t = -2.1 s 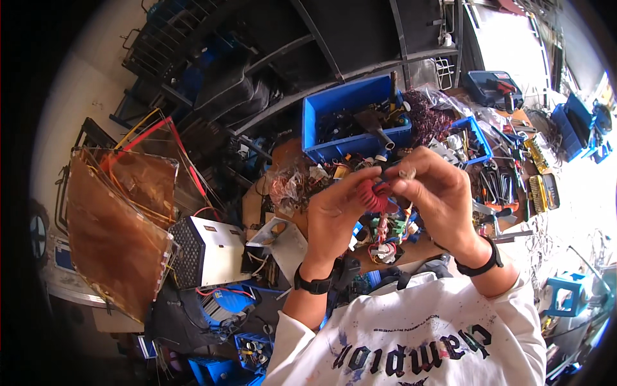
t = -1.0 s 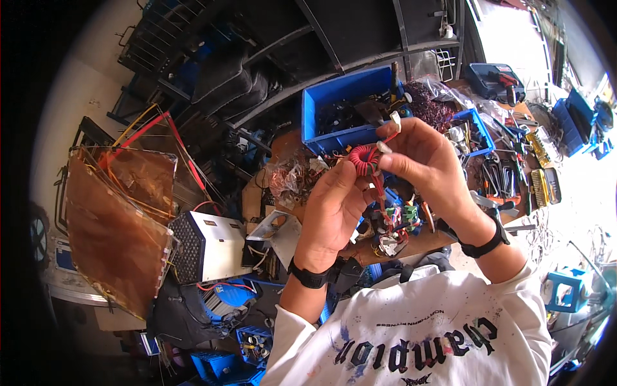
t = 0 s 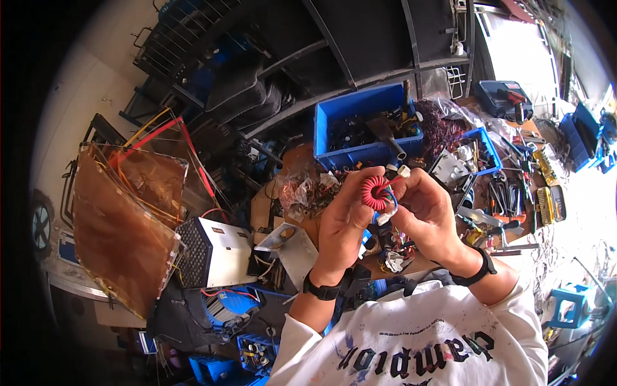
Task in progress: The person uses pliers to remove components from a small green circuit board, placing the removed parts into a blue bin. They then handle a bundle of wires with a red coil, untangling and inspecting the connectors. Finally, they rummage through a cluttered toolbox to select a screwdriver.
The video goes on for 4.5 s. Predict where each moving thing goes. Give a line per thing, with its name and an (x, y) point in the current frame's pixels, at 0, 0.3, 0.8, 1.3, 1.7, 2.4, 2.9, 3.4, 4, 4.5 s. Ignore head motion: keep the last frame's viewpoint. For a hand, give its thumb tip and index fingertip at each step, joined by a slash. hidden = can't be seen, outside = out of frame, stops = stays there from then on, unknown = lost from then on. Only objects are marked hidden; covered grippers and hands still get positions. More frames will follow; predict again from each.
red wire harness with coil and green connectors: (379, 197) (377, 193) (376, 200) (376, 205) (358, 197) (352, 148) (357, 153) (355, 151) (355, 142) (354, 148)
left hand: (367, 207)/(372, 167) (371, 204)/(371, 166) (379, 215)/(368, 177) (379, 214)/(363, 181) (315, 186)/(305, 155) (263, 151)/(265, 146) (271, 174)/(278, 168) (272, 184)/(277, 176) (279, 187)/(287, 174) (301, 183)/(310, 172)
right hand: (390, 209)/(396, 197) (389, 204)/(392, 190) (391, 207)/(396, 193) (395, 211)/(398, 188) (432, 189)/(404, 186) (408, 204)/(370, 201) (428, 194)/(383, 197) (417, 224)/(387, 204) (410, 234)/(387, 201) (405, 237)/(386, 204)

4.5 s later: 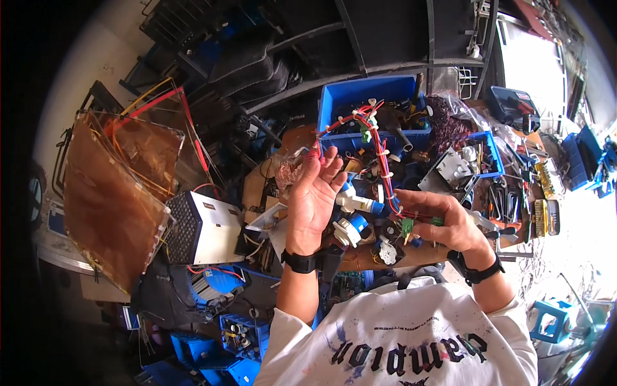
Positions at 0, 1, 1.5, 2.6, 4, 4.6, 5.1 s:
red wire harness with coil and green connectors: (371, 130) (380, 148) (388, 164) (398, 176) (394, 177) (402, 175) (393, 174)
left hand: (310, 161)/(320, 151) (371, 145)/(396, 141) (400, 182)/(404, 158) (401, 203)/(415, 185) (372, 176)/(392, 172) (378, 181)/(396, 175) (376, 182)/(380, 168)
right hand: (415, 230)/(398, 193) (413, 238)/(397, 203) (429, 183)/(429, 158) (422, 167)/(409, 155) (421, 193)/(422, 162) (446, 186)/(437, 168) (452, 171)/(444, 187)

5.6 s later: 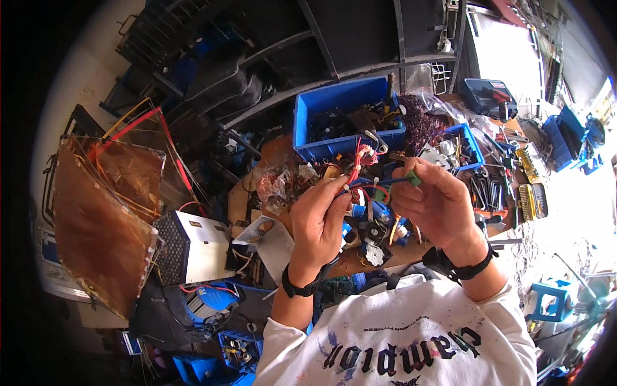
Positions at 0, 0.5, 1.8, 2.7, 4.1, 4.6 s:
red wire harness with coil and green connectors: (362, 181) (363, 185) (372, 197) (382, 191) (380, 197) (428, 208)
left hand: (348, 192)/(348, 178) (348, 193)/(349, 182) (372, 194)/(376, 188) (377, 197)/(377, 188) (373, 198)/(373, 198) (419, 216)/(412, 212)
right hand: (422, 162)/(414, 179) (405, 181)/(405, 181) (365, 205)/(389, 187) (402, 171)/(398, 184) (394, 198)/(391, 181) (445, 215)/(440, 196)

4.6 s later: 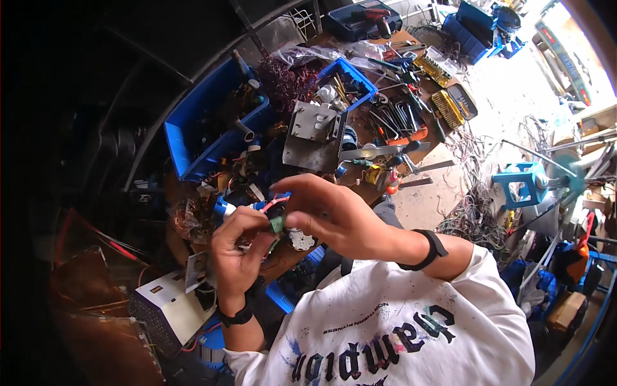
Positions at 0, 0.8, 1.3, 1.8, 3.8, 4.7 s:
red wire harness with coil and green connectors: (272, 217) (283, 161) (298, 167) (333, 177) (353, 208) (357, 201)
claw hammer with teal handle: (386, 64) (386, 64) (386, 64) (386, 64) (371, 64) (387, 70)
clear plastic bag: (323, 54) (323, 54) (323, 54) (323, 54) (323, 54) (343, 59)
left hand: (270, 229)/(264, 224) (257, 145)/(260, 145) (276, 150)/(276, 154) (311, 160)/(309, 165) (353, 200)/(323, 208) (341, 196)/(339, 201)
right hand: (290, 224)/(278, 197) (478, 141)/(476, 139) (457, 126)/(455, 124) (418, 108)/(415, 108) (380, 78)/(379, 72) (404, 83)/(395, 83)

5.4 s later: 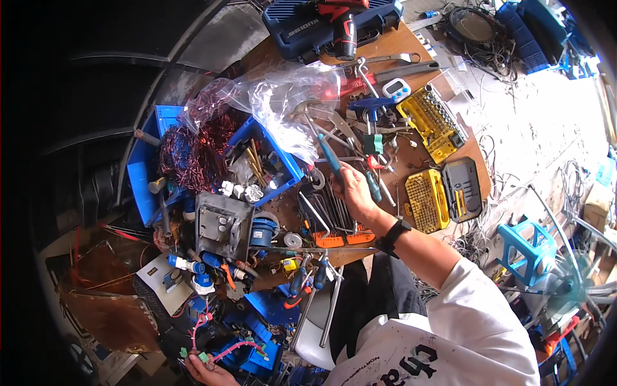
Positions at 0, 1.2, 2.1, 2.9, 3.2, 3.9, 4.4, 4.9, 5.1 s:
red wire harness with coil and green connectors: (205, 354) (209, 352) (213, 356) (222, 356) (223, 353) (225, 347) stops
claw hammer with teal handle: (323, 143) (307, 130) (311, 136) stops
small green and red plastic tool: (373, 148) (373, 148) (373, 145) (394, 183) (390, 185) (399, 181) stops
left hand: (199, 361)/(188, 351) (201, 357)/(192, 347) (196, 359)/(200, 357) (205, 358)/(209, 355) (207, 353)/(212, 352) (208, 347)/(212, 345) (208, 347)/(208, 343) (207, 343)/(213, 341) (212, 345)/(211, 340)
right hand: (341, 168)/(331, 165) (314, 157)/(320, 141) (382, 140)/(385, 127) (394, 185)/(400, 171) (382, 186)/(384, 175) (372, 190)/(370, 177) (371, 192)/(371, 183) stops

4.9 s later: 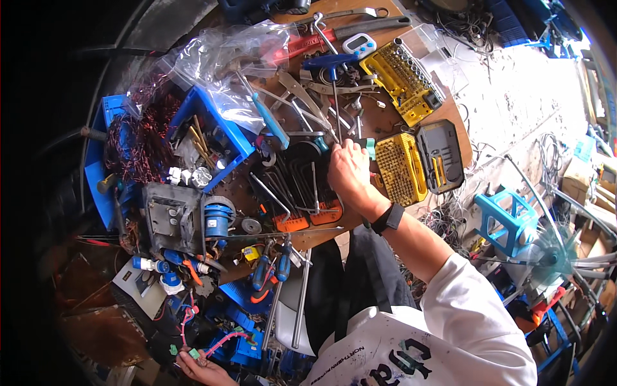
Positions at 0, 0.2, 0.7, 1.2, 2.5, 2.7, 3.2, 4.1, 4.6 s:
red wire harness with coil and green connectors: (196, 351) (198, 351) (197, 352) (196, 351) (201, 359) (202, 360) (207, 363) (204, 359) (204, 358)
left hand: (178, 353)/(184, 350) (183, 355)/(182, 348) (189, 358)/(184, 349) (182, 355)/(183, 350) (183, 362)/(189, 358) (184, 363)/(190, 360) (190, 366)/(194, 361) (188, 361)/(188, 355) (188, 360)/(193, 358)
right hand: (336, 159)/(338, 155) (336, 159)/(337, 155) (336, 162)/(338, 154) (338, 163)/(339, 152) (413, 204)/(410, 201) (404, 208)/(405, 203) (395, 205)/(393, 206) (403, 202)/(403, 197) (379, 197)/(391, 175)

